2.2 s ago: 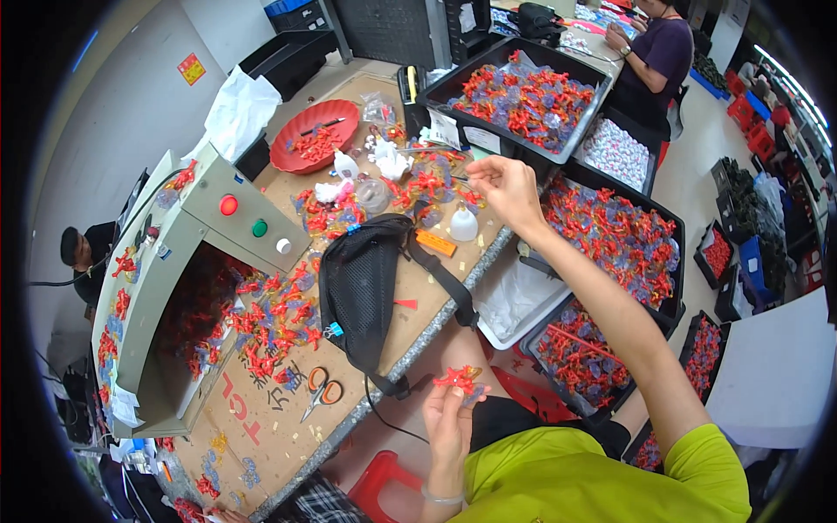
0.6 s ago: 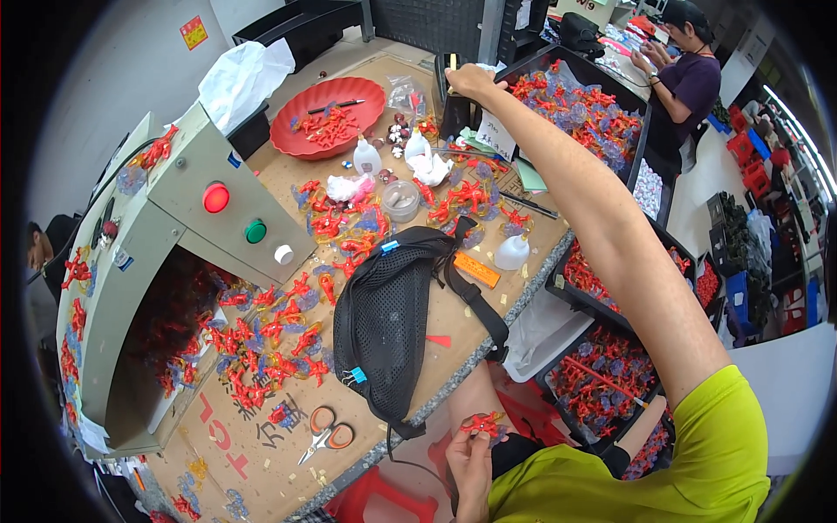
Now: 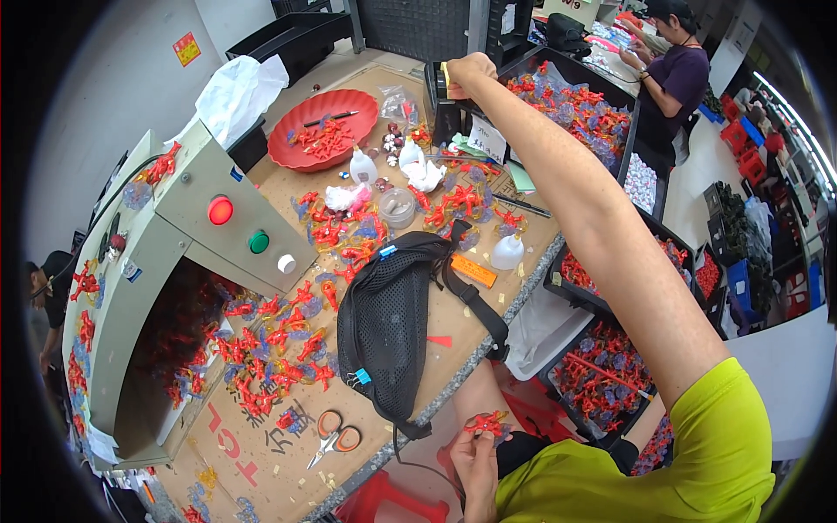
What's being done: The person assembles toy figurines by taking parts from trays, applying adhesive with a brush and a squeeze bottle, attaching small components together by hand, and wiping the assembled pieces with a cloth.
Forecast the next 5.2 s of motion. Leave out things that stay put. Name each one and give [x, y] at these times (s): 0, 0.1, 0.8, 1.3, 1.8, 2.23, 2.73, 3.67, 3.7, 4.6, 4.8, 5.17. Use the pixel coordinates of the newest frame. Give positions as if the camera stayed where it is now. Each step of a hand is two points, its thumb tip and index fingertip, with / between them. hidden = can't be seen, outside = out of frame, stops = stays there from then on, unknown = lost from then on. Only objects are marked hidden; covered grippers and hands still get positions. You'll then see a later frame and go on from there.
red figurine with clear blue base: [489, 425] [487, 424] [494, 425] [490, 425] [486, 431] [482, 432] [490, 430] [490, 432] [490, 432] [470, 408] [510, 412] [603, 414]
strip of yellowish masking tape: hidden hidden hidden hidden hidden hidden hidden [444, 101] [445, 101] [490, 188] [516, 248] [620, 429]
left hand: [486, 430]/[489, 417] [484, 431]/[487, 417] [491, 431]/[493, 417] [489, 431]/[492, 418] [484, 436]/[488, 423] [480, 438]/[484, 425] [489, 435]/[492, 421] [487, 438]/[491, 424] [486, 437]/[491, 424] [468, 415]/[471, 396] [505, 418]/[508, 401] [601, 424]/[602, 405]
right hand: [448, 72]/[455, 75] [451, 72]/[446, 76] [454, 84]/[456, 85] [457, 97]/[453, 95] [454, 93]/[450, 94] [444, 105]/[452, 102] [463, 117]/[465, 120] [446, 110]/[445, 117] [447, 109]/[447, 115] [413, 92]/[404, 100] [543, 254]/[527, 283] [628, 431]/[624, 437]

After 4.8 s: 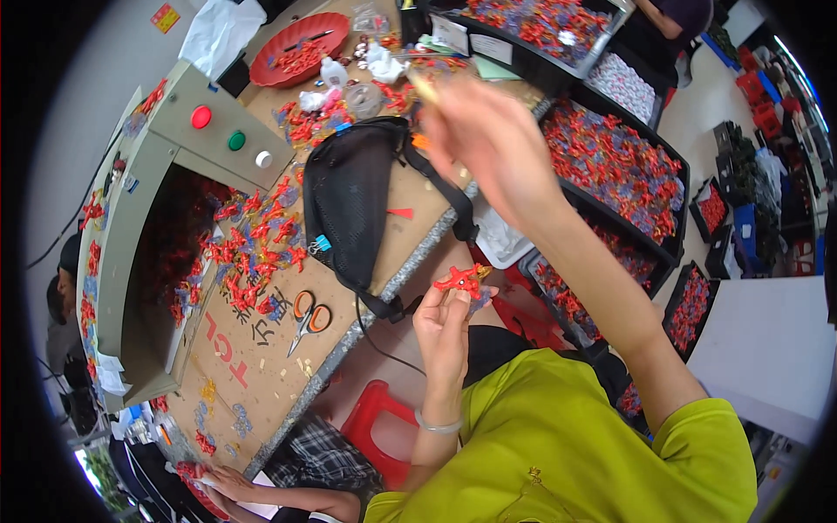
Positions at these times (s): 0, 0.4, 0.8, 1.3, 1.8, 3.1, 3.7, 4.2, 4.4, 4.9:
red figurine with clear blue base: [467, 282] [572, 300] [619, 321] [614, 325] [578, 268] hidden hidden hidden hidden hidden
strip of yellowish masking tape: [422, 86] [591, 317] [621, 327] [612, 330] [579, 270] hidden hidden hidden hidden hidden
red-handled paintbrush: [586, 276] [586, 276] [586, 276] [586, 276] [586, 276] [627, 273] [684, 359] [688, 364] [647, 347] [652, 345]
red figurine with clear blue base: hidden hidden hidden hidden hidden hidden hidden [627, 248] [625, 324] [628, 314]
left hand: [460, 288]/[466, 272] [570, 310]/[570, 289] [613, 327]/[618, 311] [617, 330]/[617, 314] [576, 273]/[579, 266] [575, 231]/[580, 213] [576, 160]/[575, 154] [626, 245]/[626, 248] [621, 325]/[621, 315] [628, 336]/[628, 308]
right hand: [449, 89]/[441, 119] [600, 322]/[595, 328] [628, 330]/[624, 332] [613, 333]/[619, 347] [623, 335]/[631, 342] [645, 309]/[652, 307] [676, 336]/[677, 343] [695, 344]/[694, 331] [637, 335]/[645, 320] [637, 329]/[643, 314]

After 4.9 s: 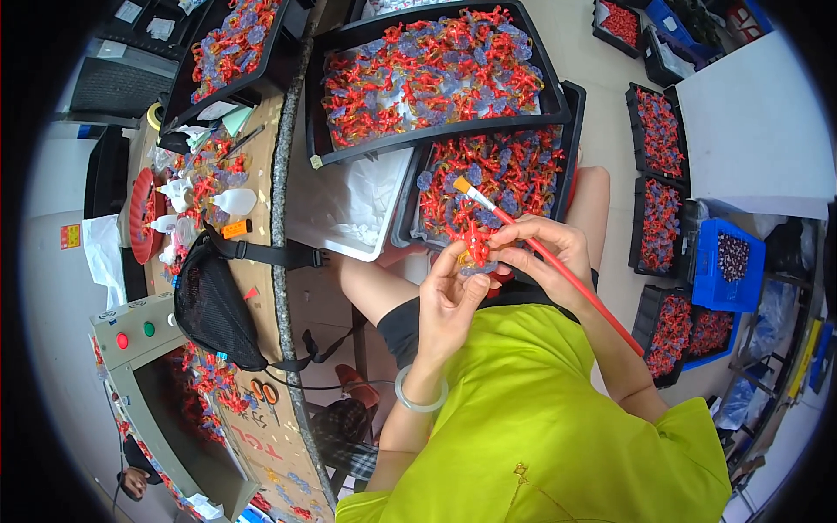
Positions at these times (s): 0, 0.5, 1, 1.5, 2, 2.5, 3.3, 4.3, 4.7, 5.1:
red-handled paintbrush: [551, 259] [609, 276] [572, 239] [552, 266] [554, 266] [562, 251] [629, 251] [581, 219] [559, 243] [565, 255]
red figurine with clear blue base: [476, 251] [475, 262] [487, 261] [488, 272] [490, 275] [465, 245] hidden hidden hidden hidden
red figurine with clear blue base: hidden hidden hidden hidden hidden hidden hidden [508, 226] [486, 252] [492, 257]
left hand: [491, 277]/[480, 239] [492, 277]/[471, 249] [494, 292]/[484, 260] [456, 266]/[489, 247] [458, 272]/[490, 255] [427, 243]/[465, 223] [371, 113]/[361, 97] [499, 248]/[494, 212] [464, 236]/[496, 230] [453, 233]/[500, 234]
right hand: [503, 258]/[496, 239] [536, 272]/[528, 260] [528, 226]/[522, 225] [509, 261]/[525, 268] [514, 259]/[526, 265] [515, 241]/[523, 233] [594, 221]/[598, 220] [521, 203]/[531, 197] [500, 234]/[514, 224] [515, 251]/[532, 250]

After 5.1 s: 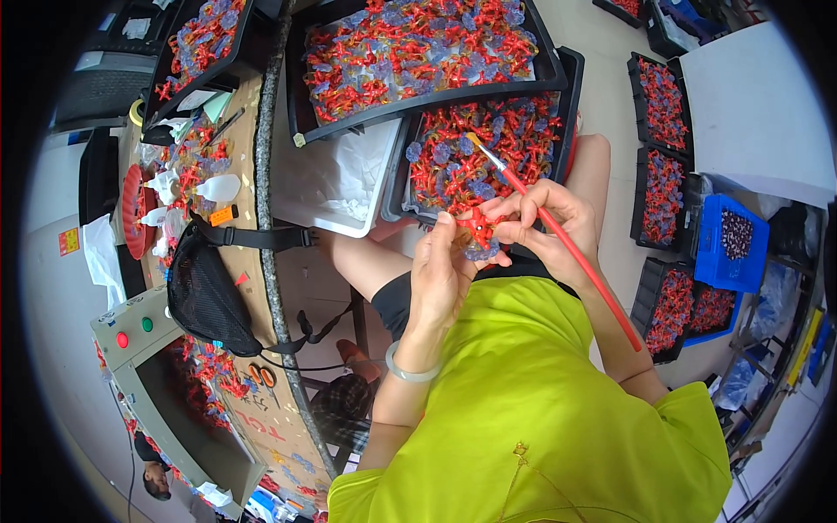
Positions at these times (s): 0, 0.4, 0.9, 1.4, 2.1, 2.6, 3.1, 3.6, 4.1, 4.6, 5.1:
red-handled paintbrush: [558, 233] [585, 205] [631, 299] [620, 315] [640, 239] [635, 240] [630, 262] [638, 265] [641, 248] [640, 226] [630, 230]
red figurine with clear blue base: [480, 234] [471, 233] [465, 236] [462, 238] [473, 238] [462, 246] [470, 247] [471, 252] [478, 255] [483, 255] [467, 244]
left hand: [437, 209]/[489, 208] [427, 215]/[481, 204] [466, 239]/[484, 205] [463, 240]/[477, 206] [493, 267]/[468, 200] [507, 278]/[461, 212] [496, 257]/[462, 218] [486, 262]/[462, 224] [504, 265]/[476, 226] [500, 271]/[476, 233] [501, 271]/[484, 211]
right hand: [504, 227]/[523, 226] [564, 188]/[534, 157] [520, 279]/[530, 250] [508, 271]/[522, 258] [549, 240]/[541, 242] [544, 249]/[536, 247] [536, 260]/[531, 254] [520, 253]/[522, 254] [533, 253]/[525, 253] [509, 250]/[510, 247] [549, 232]/[528, 239]

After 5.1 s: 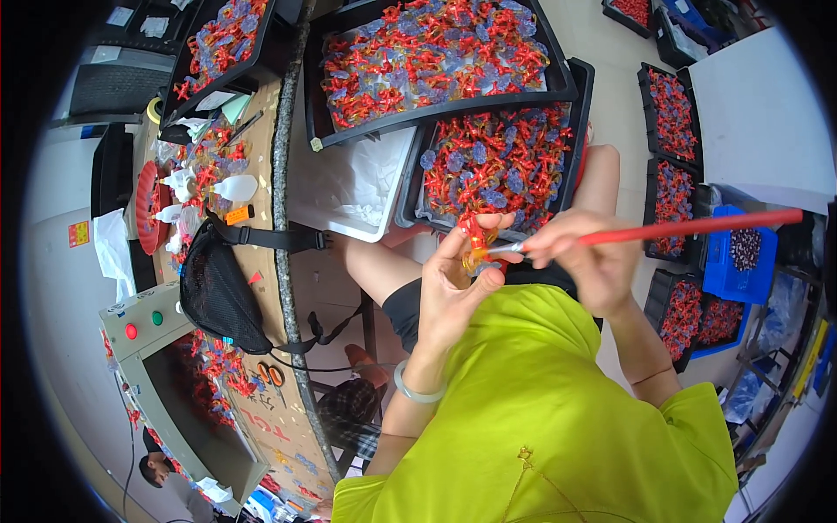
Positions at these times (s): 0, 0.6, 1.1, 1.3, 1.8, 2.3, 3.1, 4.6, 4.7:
red-handled paintbrush: [636, 234] [644, 242] [649, 275] [662, 284] [663, 257] [579, 253] [657, 267] [685, 205] [679, 211]
red figurine with clear blue base: [479, 247] [473, 244] [465, 255] [466, 259] [481, 264] [497, 246] [491, 256] [457, 231] [415, 194]
left hand: [511, 274]/[496, 216] [456, 256]/[475, 207] [418, 276]/[479, 213] [417, 278]/[475, 220] [491, 319]/[495, 232] [523, 278]/[476, 208] [518, 290]/[491, 221] [464, 246]/[445, 213] [427, 210]/[408, 183]
right hand: [557, 236]/[538, 243] [583, 242]/[563, 241] [567, 285]/[550, 273] [562, 307]/[555, 285] [600, 264]/[590, 253] [514, 242]/[537, 227] [559, 282]/[557, 271] [634, 216]/[604, 226] [632, 218]/[607, 228]

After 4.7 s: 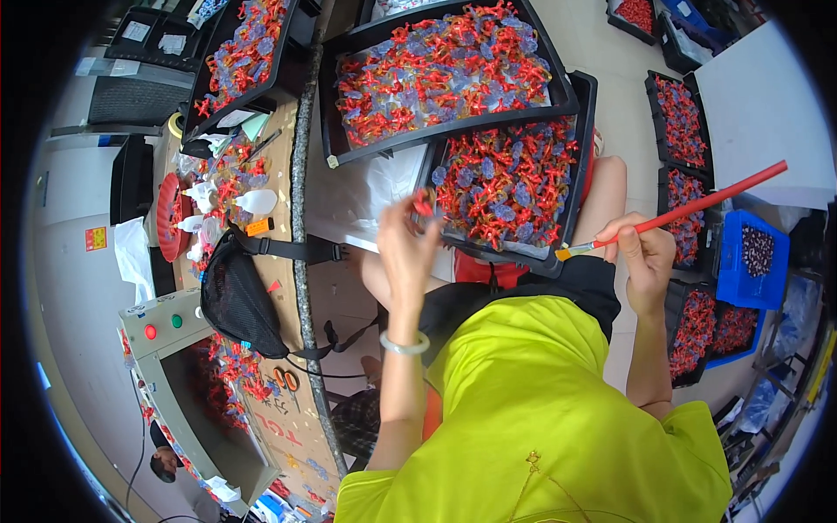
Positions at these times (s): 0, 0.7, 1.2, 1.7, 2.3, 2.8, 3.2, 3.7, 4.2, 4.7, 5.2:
red-handled paintbrush: [672, 216] [687, 218] [699, 233] [704, 243] [679, 245] [616, 253] [617, 268] [626, 259] [654, 175] [646, 185] [649, 225]
red figurine with clear blue base: [425, 209] [520, 199] hidden hidden hidden hidden hidden hidden hidden hidden hidden
red figurine with clear blue base: hidden hidden hidden [424, 89] [424, 99] [467, 241] [477, 250] [494, 255] [489, 269] [482, 274] [476, 278]
left hand: [437, 224]/[418, 198] [524, 241]/[531, 209] [419, 96]/[410, 82] [432, 109]/[424, 85] [412, 93]/[431, 82] [461, 262]/[485, 236] [466, 271]/[494, 244] [488, 274]/[506, 251] [451, 272]/[497, 256] [446, 270]/[497, 258] [439, 270]/[495, 267]
right hand: [626, 225]/[604, 236] [649, 220]/[627, 228] [657, 222]/[638, 224] [668, 233]/[652, 235] [658, 223]/[645, 213] [529, 251]/[528, 246] [524, 264]/[524, 254] [537, 234]/[542, 245] [551, 207]/[550, 218] [565, 222]/[553, 240] [558, 252]/[552, 255]

